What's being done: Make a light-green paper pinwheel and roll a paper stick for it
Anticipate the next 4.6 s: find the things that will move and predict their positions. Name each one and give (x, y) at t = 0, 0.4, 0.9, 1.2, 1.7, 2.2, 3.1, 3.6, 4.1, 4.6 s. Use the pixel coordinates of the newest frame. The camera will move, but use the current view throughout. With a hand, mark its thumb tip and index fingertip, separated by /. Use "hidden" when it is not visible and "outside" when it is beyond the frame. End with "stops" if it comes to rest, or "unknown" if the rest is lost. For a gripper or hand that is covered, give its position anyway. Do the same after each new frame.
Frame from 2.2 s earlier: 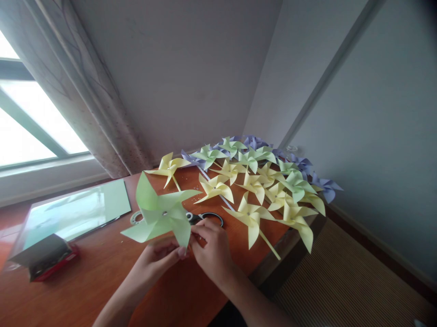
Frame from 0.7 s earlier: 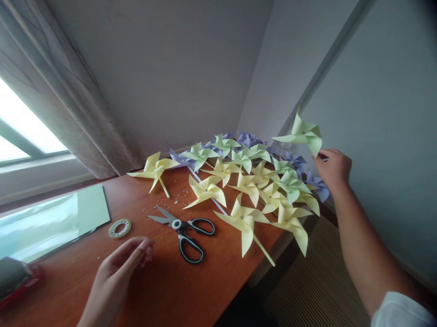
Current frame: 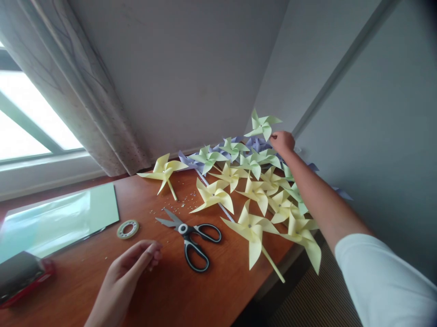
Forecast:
light-green paper pinwheel: (262, 125) (250, 135) (250, 141) (250, 145) stops
left hand: (159, 248)/(160, 253) (160, 248)/(162, 254) (160, 248)/(163, 253) (161, 248)/(163, 256) (164, 250)/(167, 259) (161, 256)/(167, 256) (114, 234)/(117, 231) (115, 227)/(117, 227) (109, 225)/(112, 231) (115, 222)/(117, 228)
right hand: (270, 139)/(272, 137) (259, 147)/(261, 143) unknown

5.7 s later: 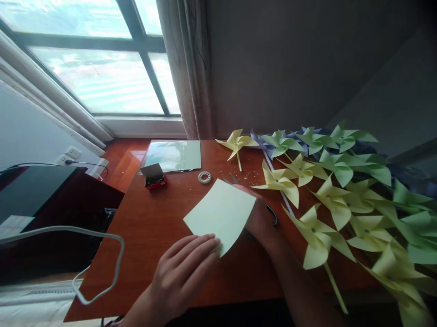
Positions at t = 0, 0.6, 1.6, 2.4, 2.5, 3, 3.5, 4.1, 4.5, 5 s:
light-green square paper sheet: (221, 214) (208, 239) (197, 249) (231, 222) (231, 220) (226, 239) (225, 214) (221, 210) (224, 197) (200, 224)
black-handled scissors: (263, 205) (244, 199) (218, 207) (164, 207) stops
left hand: (207, 262)/(219, 258) (211, 287)/(220, 289) (222, 237)/(223, 227) (151, 217)/(150, 214) (150, 219)/(149, 215) (155, 220)/(148, 213) (163, 223)/(158, 209) (189, 231)/(191, 217) (187, 232)/(190, 220) (170, 220)/(164, 198)
right hand: (232, 200)/(227, 191) (254, 221)/(253, 204) (224, 239)/(229, 218) (230, 261)/(231, 234) (223, 274)/(226, 239) (232, 300)/(221, 272) (234, 248)/(227, 233) (231, 235)/(223, 231) (247, 210)/(239, 203) (218, 251)/(209, 244)

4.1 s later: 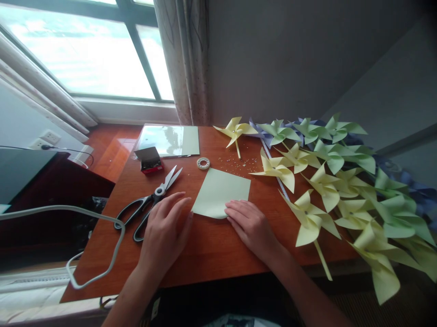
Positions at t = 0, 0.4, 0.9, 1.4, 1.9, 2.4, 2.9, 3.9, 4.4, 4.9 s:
light-green square paper sheet: (221, 193) (227, 178) (203, 203) (191, 204) (198, 195) (218, 202) (223, 205) (222, 206) (225, 209) (230, 215)
left hand: (188, 213)/(190, 200) (187, 215)/(189, 203) (168, 204)/(161, 182) (163, 201)/(159, 188) (164, 203)/(164, 185) (191, 218)/(202, 210) (197, 219)/(208, 211) (196, 219)/(205, 213) (195, 224)/(204, 223) (214, 245)/(224, 222)
right hand: (230, 217)/(222, 214) (248, 191)/(241, 184) (220, 229)/(212, 222) (200, 222)/(191, 217) (209, 226)/(204, 212) (224, 228)/(219, 216) (212, 198)/(211, 182) (235, 177)/(230, 173) (246, 234)/(240, 224) (245, 222)/(241, 209)

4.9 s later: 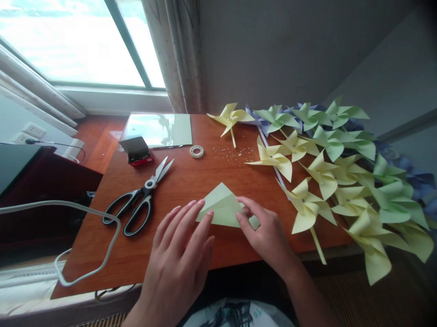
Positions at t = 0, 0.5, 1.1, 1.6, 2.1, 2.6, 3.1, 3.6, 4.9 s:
light-green square paper sheet: (223, 207) (216, 203) (213, 204) (219, 214) (222, 228) (220, 228) (218, 221) (219, 207) (216, 209)
left hand: (206, 238)/(216, 215) (230, 252)/(233, 224) (237, 246)/(233, 216) (229, 240)/(232, 219) (218, 212)/(216, 217) (217, 211)/(216, 216) (214, 207)/(212, 211) (210, 205)/(210, 194) (221, 239)/(227, 241)
right hand: (239, 213)/(235, 200) (235, 194)/(228, 183) (232, 200)/(220, 187) (227, 199)/(224, 186) (226, 208)/(222, 209) (225, 206)/(223, 209) (226, 206)/(225, 199) (233, 195)/(229, 191) (236, 235)/(229, 235)

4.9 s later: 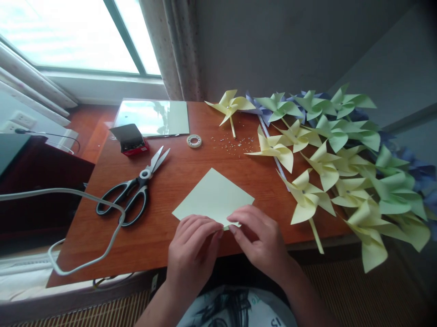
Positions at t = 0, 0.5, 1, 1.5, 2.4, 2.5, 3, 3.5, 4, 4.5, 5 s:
light-green square paper sheet: (213, 200) (207, 201) (206, 200) (202, 199) (208, 202) (205, 201) (205, 199) (205, 199) (208, 201) (206, 197) (206, 197)
left hand: (218, 230)/(225, 231) (216, 232)/(223, 232) (214, 231)/(220, 232) (214, 236)/(224, 236) (232, 227)/(230, 239) (231, 223)/(229, 230) (230, 221)/(224, 237) (229, 222)/(229, 223) (236, 226)/(234, 224) (230, 221)/(228, 220) (229, 222)/(226, 225)
right hand: (234, 226)/(227, 226) (229, 230)/(220, 231) (226, 229)/(219, 236) (226, 239)/(226, 249) (235, 238)/(237, 247) (236, 236)/(238, 245) (232, 233)/(233, 241) (232, 232)/(234, 240) (231, 231)/(238, 237) (233, 230)/(233, 237) (233, 229)/(234, 239)

